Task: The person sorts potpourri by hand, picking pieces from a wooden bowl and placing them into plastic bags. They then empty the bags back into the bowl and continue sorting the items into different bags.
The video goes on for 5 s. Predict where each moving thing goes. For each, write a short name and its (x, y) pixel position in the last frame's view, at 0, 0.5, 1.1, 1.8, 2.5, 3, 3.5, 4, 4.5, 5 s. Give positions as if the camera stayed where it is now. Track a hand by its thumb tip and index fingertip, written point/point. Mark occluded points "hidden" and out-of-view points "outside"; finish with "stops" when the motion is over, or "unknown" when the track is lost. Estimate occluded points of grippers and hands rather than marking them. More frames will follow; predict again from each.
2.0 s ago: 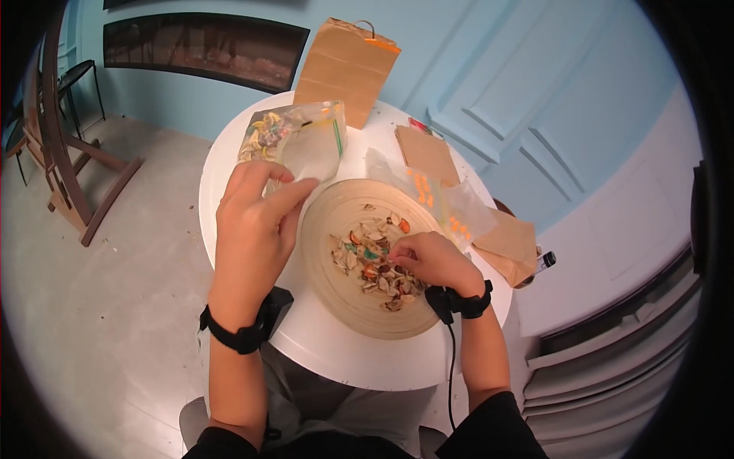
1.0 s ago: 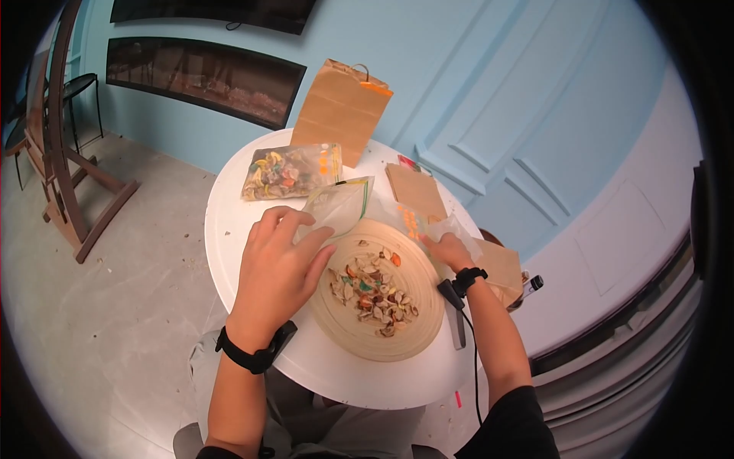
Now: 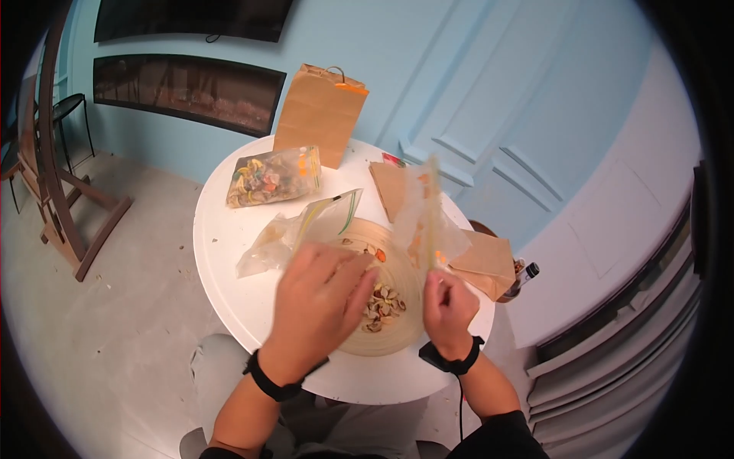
clear zip bag with orange dots: (420, 215) (380, 245) (406, 251) (407, 243) (448, 315) (405, 331) (271, 341) (266, 344) (265, 365) (427, 161)
left hand: (368, 275)/(368, 251) (381, 281)/(374, 278) (394, 288)/(384, 289) (430, 308)/(419, 307) (471, 401)/(481, 388) (469, 390)/(494, 370) (298, 381)/(288, 365) (299, 376)/(280, 361) (286, 405)/(271, 369) (469, 166)/(495, 151)
right hand: (427, 275)/(434, 272) (381, 311)/(394, 288) (415, 273)/(420, 267) (424, 282)/(424, 259) (452, 370)/(445, 323) (430, 373)/(407, 337) (318, 373)/(294, 335) (376, 298)/(372, 289) (379, 293)/(377, 285) (371, 292)/(369, 288)

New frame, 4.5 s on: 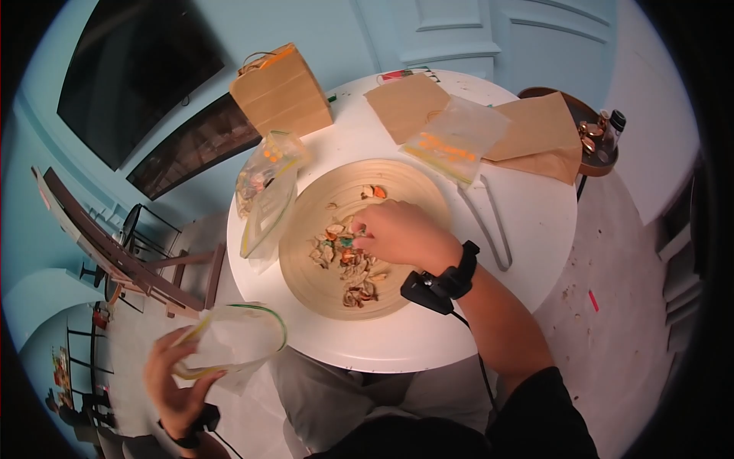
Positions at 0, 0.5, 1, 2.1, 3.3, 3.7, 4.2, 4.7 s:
clear zip bag with orange dots: (233, 347) (302, 86) (368, 126) (368, 132) stops
clear zip bag with orange dots: (456, 139) (456, 139) (456, 139) (446, 53) (267, 337) (307, 313) (295, 331) (295, 335)
left hand: (224, 375)/(187, 347) (281, 72)/(303, 21) (350, 131)/(352, 129) (400, 54)/(390, 51) (316, 342)/(309, 341) (323, 354)/(288, 335) (305, 328)/(272, 316) (278, 335)/(284, 325)
right hand: (361, 245)/(363, 235) (352, 247)/(358, 240) (355, 240)/(361, 239) (349, 245)/(357, 245) (310, 309)/(332, 301) (325, 290)/(340, 287) (328, 285)/(351, 281) (336, 289)/(347, 281)

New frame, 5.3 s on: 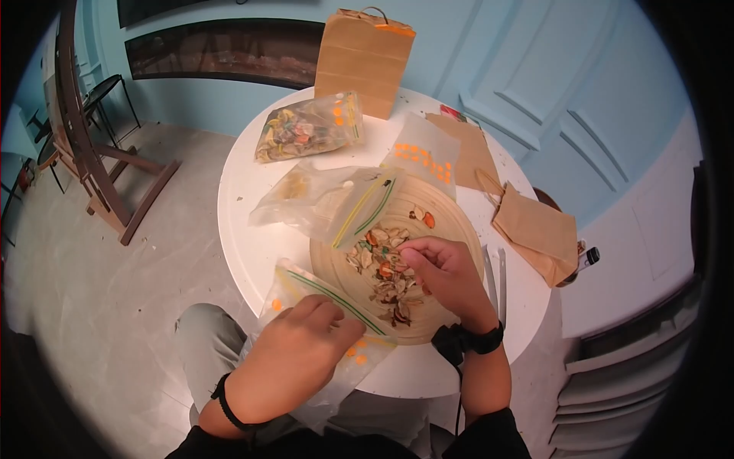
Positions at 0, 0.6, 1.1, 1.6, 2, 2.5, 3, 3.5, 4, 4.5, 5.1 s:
left hand: (335, 346)/(355, 331) (357, 351)/(365, 339) (362, 358)/(364, 346) (358, 358)/(363, 345) (364, 359)/(370, 350) (370, 355)/(364, 345) (367, 356)/(366, 346) (367, 356)/(368, 346) (369, 351)/(364, 341) (369, 350)/(363, 341) (356, 336)/(353, 326)
right hand: (404, 255)/(396, 254) (398, 272)/(396, 268) (403, 287)/(403, 275) (410, 261)/(402, 256) (372, 307)/(367, 298) (389, 295)/(387, 281) (391, 277)/(389, 270) (378, 306)/(374, 298) (407, 293)/(408, 280) (396, 288)/(393, 272) (411, 313)/(407, 297)

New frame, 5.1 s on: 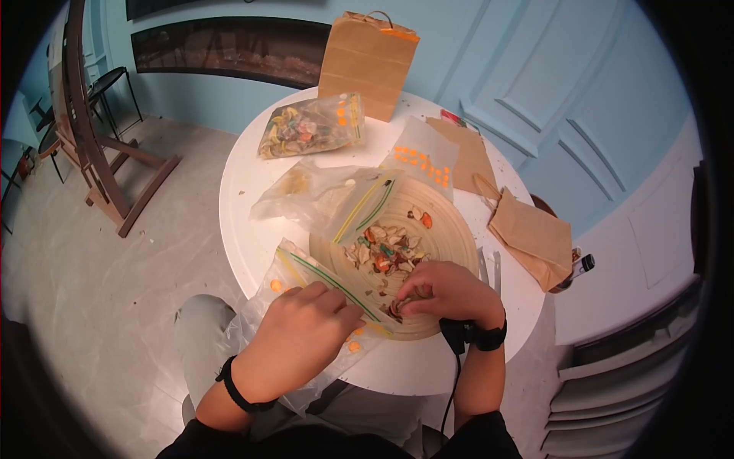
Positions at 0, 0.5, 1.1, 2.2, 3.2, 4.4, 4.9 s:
clear zip bag with orange dots: (305, 319) (309, 317) (314, 317) (316, 327) (277, 321) (301, 321) (297, 313)
left hand: (353, 328)/(350, 318) (358, 335)/(359, 327) (355, 340)/(364, 326) (355, 347)/(363, 339) (327, 351)/(325, 348) (351, 351)/(358, 346) (344, 342)/(352, 335)
right hand: (407, 309)/(403, 294) (398, 273)/(395, 264) (414, 276)/(417, 269) (387, 284)/(382, 278) (357, 260)/(357, 253) (389, 259)/(386, 246) (383, 245)/(387, 239)

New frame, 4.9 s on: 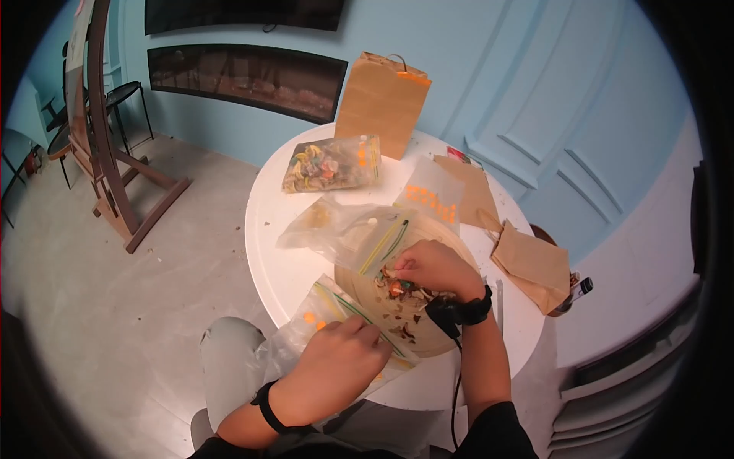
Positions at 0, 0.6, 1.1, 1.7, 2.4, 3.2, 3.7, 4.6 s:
right hand: (400, 275)/(403, 271) (396, 297)/(395, 292) (390, 297)/(391, 288) (409, 290)/(402, 286) (413, 269)/(408, 258) (410, 281)/(411, 277) (370, 265)/(368, 250) (410, 270)/(401, 268)

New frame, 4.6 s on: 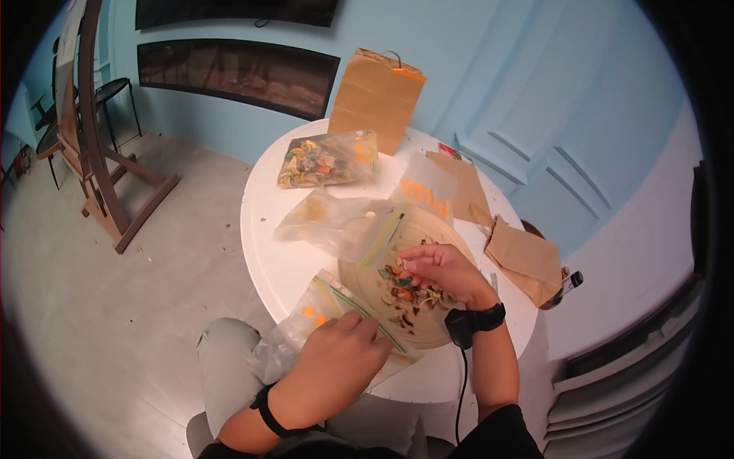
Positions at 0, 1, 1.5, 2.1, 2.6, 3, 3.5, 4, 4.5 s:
clear zip bag with orange dots: (330, 333) (354, 334) (344, 333) (343, 333) stops
left hand: (369, 355)/(376, 352) (381, 364)/(395, 354) (371, 362)/(385, 352) stops
right hand: (411, 265)/(401, 262) (404, 318)/(403, 310) (434, 272)/(429, 265) (415, 306)/(411, 287) (419, 288)/(413, 278) (415, 294)/(413, 289) (407, 305)/(401, 303) (410, 291)/(405, 283) (410, 294)/(400, 277)

